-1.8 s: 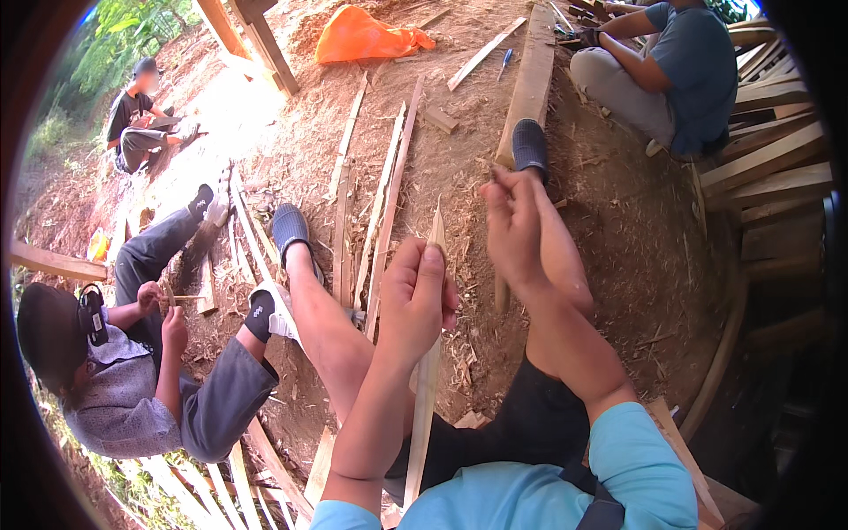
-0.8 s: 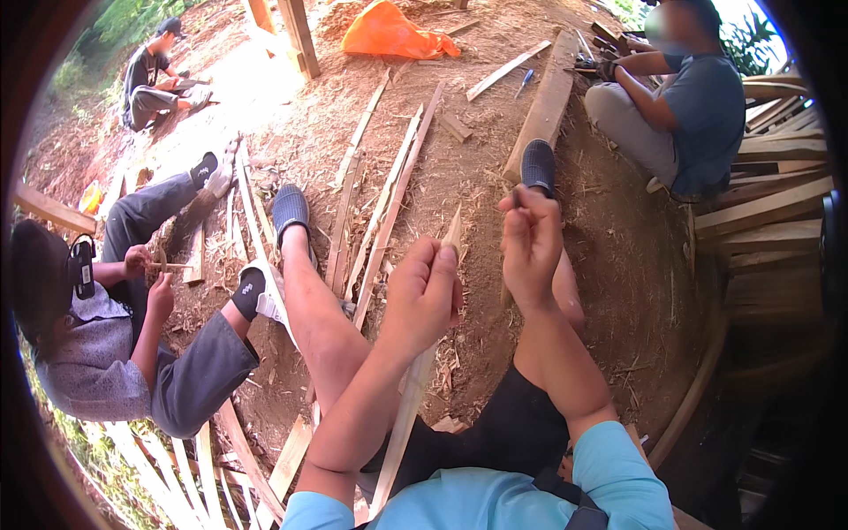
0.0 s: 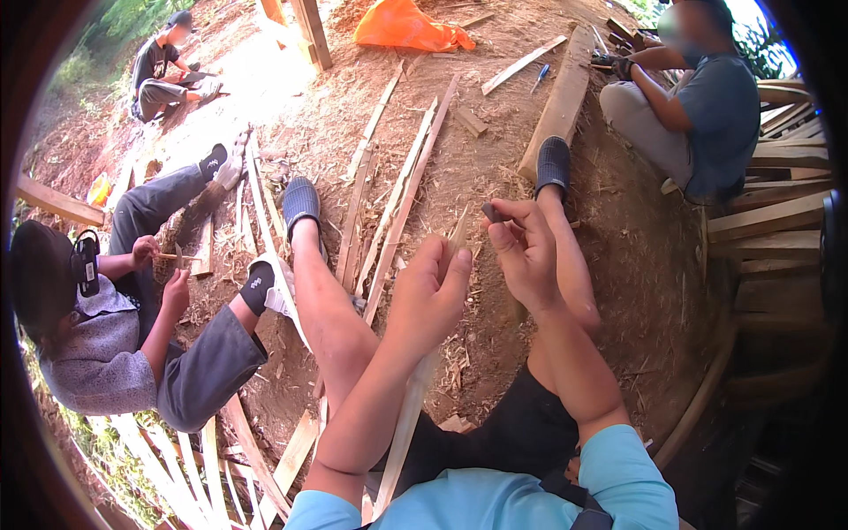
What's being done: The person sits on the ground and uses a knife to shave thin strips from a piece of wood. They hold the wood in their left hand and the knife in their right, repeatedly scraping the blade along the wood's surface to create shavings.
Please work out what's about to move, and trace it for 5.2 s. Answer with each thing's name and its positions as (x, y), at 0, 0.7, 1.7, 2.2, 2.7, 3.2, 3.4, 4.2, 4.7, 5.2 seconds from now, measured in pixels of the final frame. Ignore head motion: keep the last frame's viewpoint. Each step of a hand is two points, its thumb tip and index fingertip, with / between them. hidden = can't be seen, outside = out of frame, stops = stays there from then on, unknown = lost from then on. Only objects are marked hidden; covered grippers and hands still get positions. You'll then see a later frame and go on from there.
pointed wooden strip: (423, 371) (445, 389) (429, 361) (432, 358) (422, 392) (417, 385) (418, 382) (412, 392) (438, 412) (435, 373)
wooden-handled knife: (501, 219) (536, 215) (508, 248) (493, 259) (568, 197) (542, 231) (513, 248) (459, 267) (526, 182) (488, 263)
left hand: (461, 249)/(461, 269) (485, 270)/(489, 298) (461, 246)/(468, 271) (462, 244)/(473, 264) (453, 273)/(460, 301) (434, 250)/(446, 278) (441, 263)/(456, 286) (425, 268)/(440, 296) (462, 281)/(473, 313) (451, 258)/(469, 282)
right hand: (494, 226)/(496, 207) (527, 201)/(529, 188) (500, 253)/(502, 230) (481, 264)/(482, 242) (558, 201)/(559, 186) (537, 246)/(531, 219) (511, 259)/(508, 237) (458, 274)/(461, 253) (510, 203)/(517, 188) (480, 270)/(482, 246)

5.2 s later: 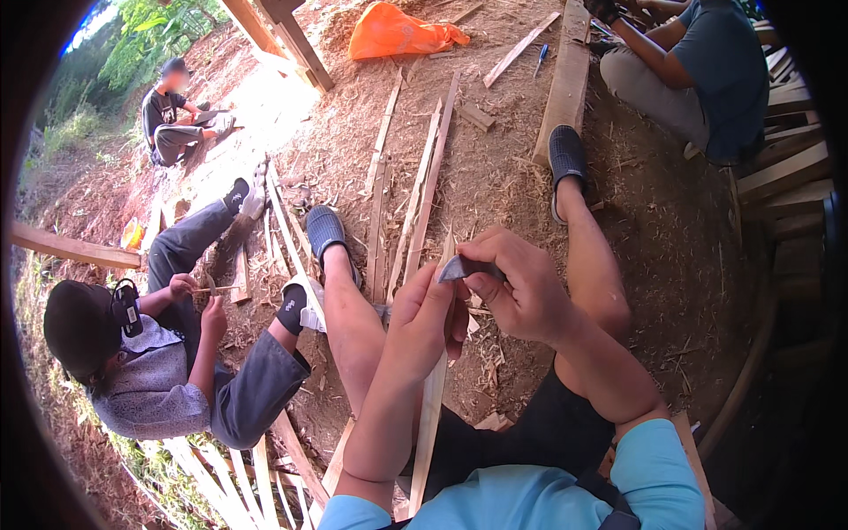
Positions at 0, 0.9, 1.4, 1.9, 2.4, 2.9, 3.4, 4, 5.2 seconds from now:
pointed wooden strip: (435, 379) (422, 389) (421, 393) (414, 397) (542, 320) (511, 399) outside (452, 387) (466, 425)
wooden-handled knife: (477, 268) (476, 282) (453, 280) (489, 274) (561, 266) (684, 294) (633, 370) (559, 253) (496, 266)
left hand: (441, 267)/(464, 288) (430, 283)/(452, 307) (431, 295)/(448, 318) (433, 292)/(450, 320) (541, 326)/(535, 332) (391, 404)/(386, 395) (462, 463)/(484, 443) (451, 258)/(478, 267) (468, 282)/(483, 289)
right hand: (470, 276)/(470, 251) (470, 287)/(468, 260) (458, 276)/(461, 254) (481, 280)/(477, 253) (576, 177)/(548, 185) (707, 226)/(687, 214) (706, 275)/(586, 256) (546, 267)/(543, 241) (505, 273)/(502, 251)

